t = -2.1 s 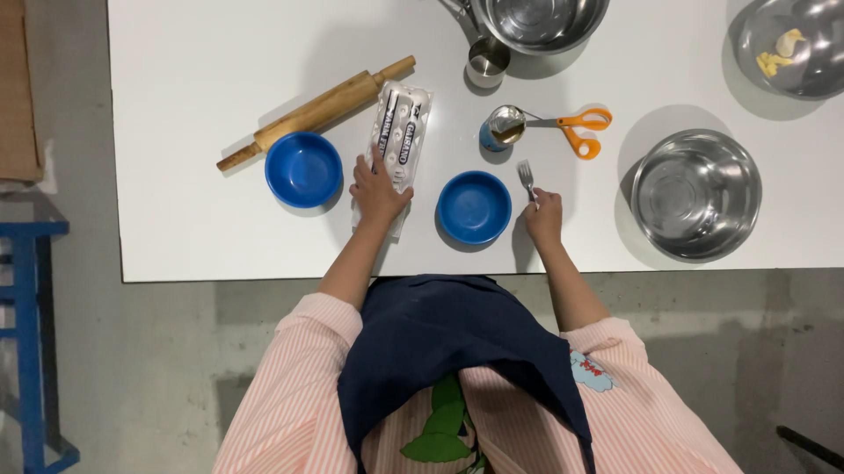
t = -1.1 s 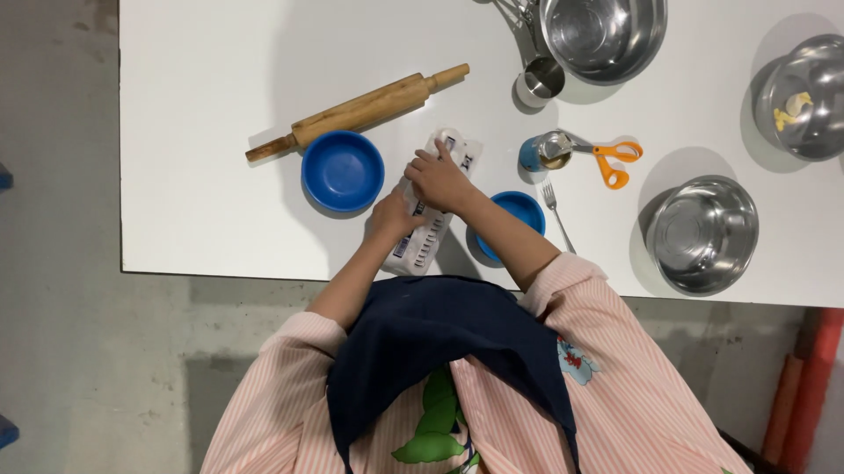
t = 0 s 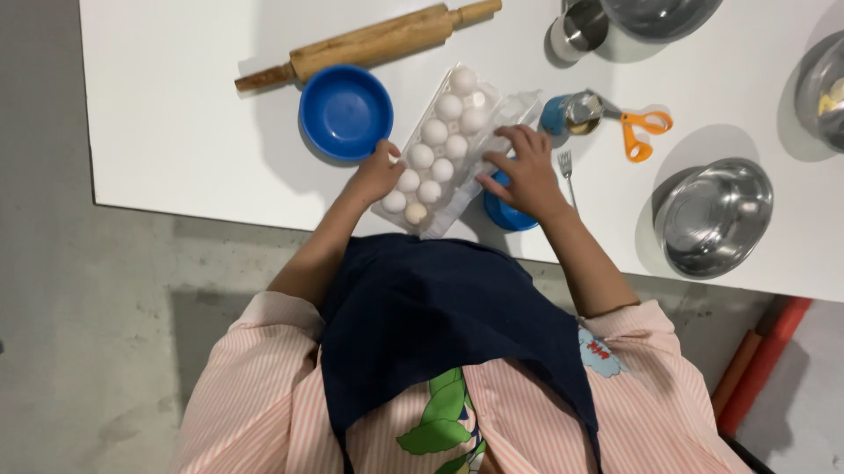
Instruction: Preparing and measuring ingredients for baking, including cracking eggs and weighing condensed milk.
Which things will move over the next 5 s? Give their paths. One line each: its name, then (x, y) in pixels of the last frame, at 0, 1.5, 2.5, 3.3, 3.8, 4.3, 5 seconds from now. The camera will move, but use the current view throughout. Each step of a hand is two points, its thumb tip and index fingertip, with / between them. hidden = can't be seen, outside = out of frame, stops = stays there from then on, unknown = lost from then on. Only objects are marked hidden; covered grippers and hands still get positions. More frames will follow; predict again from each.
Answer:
clear plastic egg carton: (446, 153) (449, 140) (455, 99) (469, 76) stops
metal fork: (571, 186) (571, 186) (571, 186) (571, 186) (571, 187) (629, 197) (568, 199)
cream-colored egg: (415, 212) hidden (345, 131) (459, 176) (531, 190) (520, 180) (527, 174)
lighter blue plastic bowl: (516, 198) (516, 198) (516, 198) (530, 191) (536, 195) stops
left hand: (403, 161)/(394, 154) (415, 216)/(426, 207) (346, 139)/(327, 109) (464, 175)/(462, 159) (544, 206)/(539, 184) (531, 188)/(526, 185) (535, 179)/(534, 176)
right hand: (482, 175)/(488, 161) (492, 177)/(493, 155) (449, 113)/(461, 72) (559, 173)/(565, 160) (581, 225)/(591, 214) (624, 250)/(624, 247) (598, 234)/(597, 229)

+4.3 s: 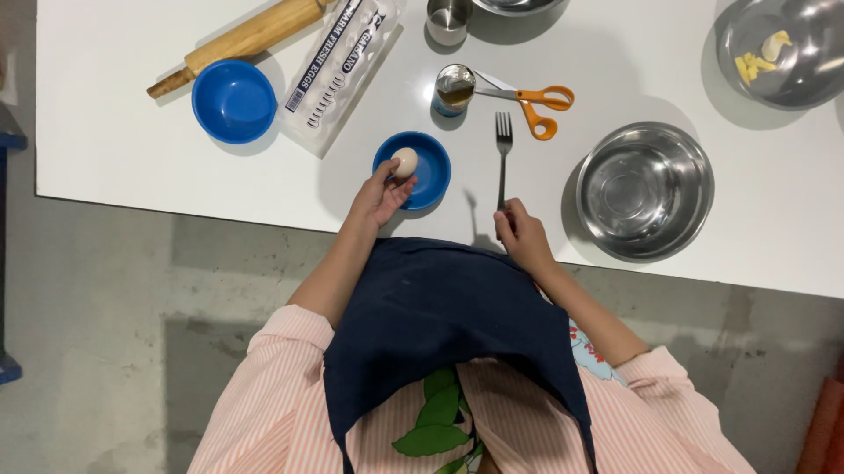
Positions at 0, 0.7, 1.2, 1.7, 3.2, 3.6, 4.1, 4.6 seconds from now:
metal fork: (502, 163) (440, 171) (451, 139) (463, 163) (454, 146) (442, 152) (429, 168) (453, 121)
left hand: (397, 159)/(405, 164) (400, 151)/(410, 154) (403, 158)/(404, 153) (397, 148)/(412, 154) (411, 164)/(395, 150) (416, 170)/(394, 149) (415, 172)/(380, 128) (422, 176)/(406, 146)
right hand: (496, 215)/(502, 215) (464, 199)/(466, 195) (465, 177)/(464, 167) (469, 188)/(467, 187) (463, 173)/(460, 169) (452, 179)/(449, 171) (440, 185)/(440, 179) (445, 162)/(449, 149)

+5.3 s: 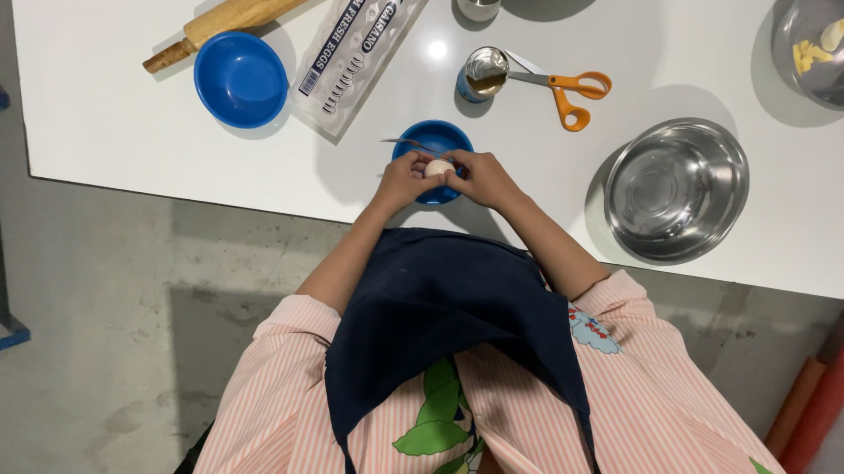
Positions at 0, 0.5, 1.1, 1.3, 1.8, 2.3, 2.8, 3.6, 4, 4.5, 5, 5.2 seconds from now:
metal fork: (422, 146) (418, 143) (417, 143) (417, 143) (426, 143) (435, 149) (460, 165) (478, 220) (481, 202) (445, 118) (453, 192) (447, 191)
cream-colored egg: (439, 170) (437, 168) (435, 165) (435, 165) (437, 162) (446, 151) (477, 158) (499, 201) (501, 187) (449, 170) (395, 109) (395, 107)
left hand: (444, 177)/(433, 162) (442, 176)/(430, 160) (442, 174)/(430, 156) (442, 174)/(430, 156) (436, 175)/(431, 154) (438, 172)/(444, 140) (461, 186)/(475, 143) (469, 229)/(494, 194) (470, 216)/(488, 180) (458, 188)/(458, 134) (401, 115)/(386, 84) (403, 113)/(387, 81)
right hand: (444, 177)/(444, 157) (442, 177)/(441, 156) (440, 175)/(438, 154) (441, 174)/(439, 152) (449, 170)/(443, 147) (466, 165)/(456, 142) (490, 173)/(487, 146) (507, 214)/(508, 200) (507, 205)/(515, 176) (466, 157)/(472, 148) (469, 200)/(468, 193) (462, 193)/(462, 187)

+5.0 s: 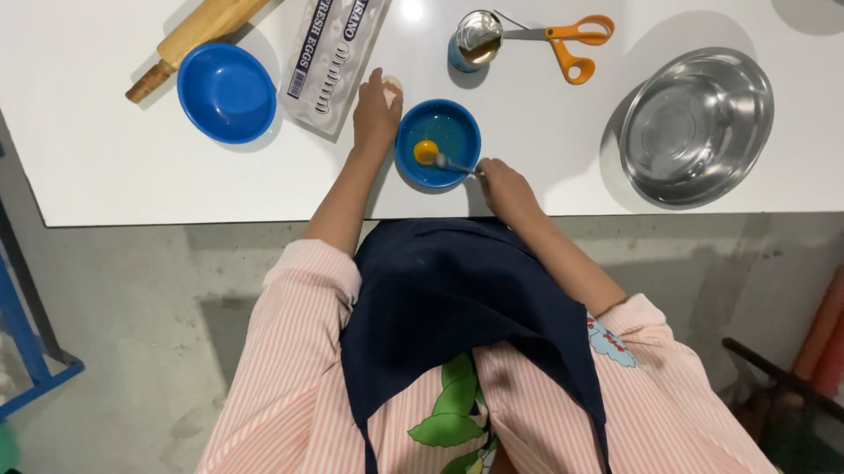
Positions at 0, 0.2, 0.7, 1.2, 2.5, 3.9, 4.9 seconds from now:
metal fork: (466, 170) (459, 170) (463, 154) (458, 167) (457, 172) (472, 149) (458, 146)
lighter blue plastic bowl: (438, 144) (438, 144) (437, 143) (437, 139) (436, 145) (447, 130) (440, 112)
left hand: (398, 97)/(377, 67) (400, 94)/(378, 63) (402, 146)/(395, 139) (404, 151)/(392, 136) (397, 132)/(391, 120) (410, 134)/(405, 119) (408, 127)/(398, 114)
right hand: (484, 176)/(481, 168) (475, 170)/(474, 164) (475, 169)/(478, 168) (474, 167)/(476, 172) (468, 171)/(471, 176) (481, 169)/(483, 174) (473, 157)/(471, 164)

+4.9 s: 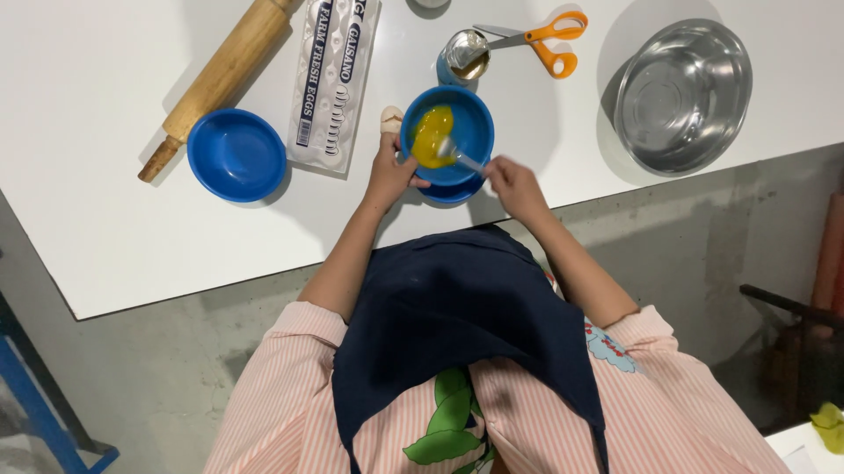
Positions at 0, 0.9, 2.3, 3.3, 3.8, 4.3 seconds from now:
metal fork: (471, 163) (504, 195) (829, 245) outside outside outside
lighter blue plastic bowl: (447, 134) (495, 156) outside outside outside outside
dark blue plastic bowl: (450, 174) (446, 160) (823, 58) outside stops
left hand: (418, 155)/(406, 144) (438, 158)/(432, 156) (809, 76)/(793, 57) outside outside outside
right hand: (488, 171)/(486, 177) (522, 167)/(519, 161) outside outside outside outside

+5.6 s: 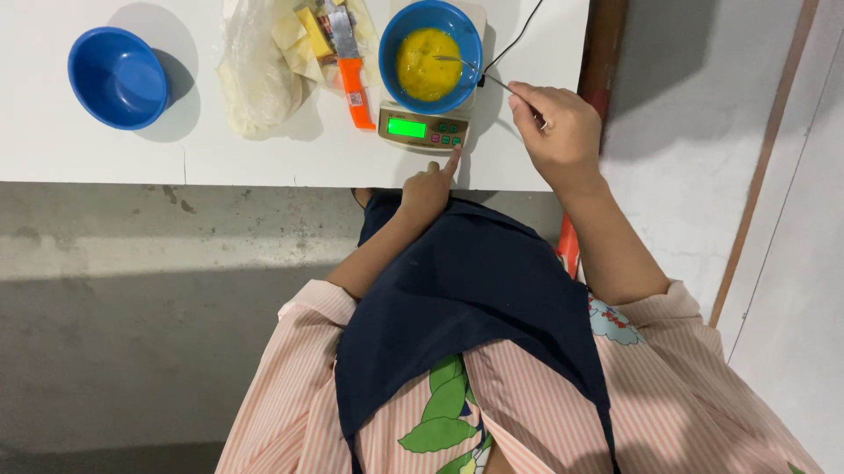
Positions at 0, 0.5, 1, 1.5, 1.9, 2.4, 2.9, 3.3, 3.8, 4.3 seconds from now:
metal fork: (487, 76) (482, 74) (483, 72) (485, 66) (482, 73) (500, 54) (469, 90) (471, 79) (502, 69) (562, 51)
lighter blue plastic bowl: (430, 55) (430, 55) (430, 55) (430, 55) (430, 55) (430, 55) (430, 55) (429, 57) (453, 43) (499, 28)
dark blue plastic bowl: (119, 78) (119, 78) (119, 78) (119, 78) (119, 78) (119, 78) (142, 86) (123, 74) (225, 44) (426, 70)
left hand: (440, 180)/(457, 144) (445, 175)/(456, 141) (443, 174)/(453, 139) (423, 183)/(421, 153) (313, 157)/(304, 141) (142, 124)/(134, 111) (117, 112)/(116, 121) (120, 117)/(104, 107) (190, 83)/(166, 56) (386, 81)/(378, 50)
right hand: (513, 99)/(512, 85) (508, 97)/(508, 84) (510, 94)/(510, 82) (509, 92)/(507, 81) (514, 84)/(513, 74) (549, 39)/(541, 45) (485, 63)/(492, 82) (468, 69)/(468, 79) (499, 57)/(495, 59) (553, 38)/(546, 39)

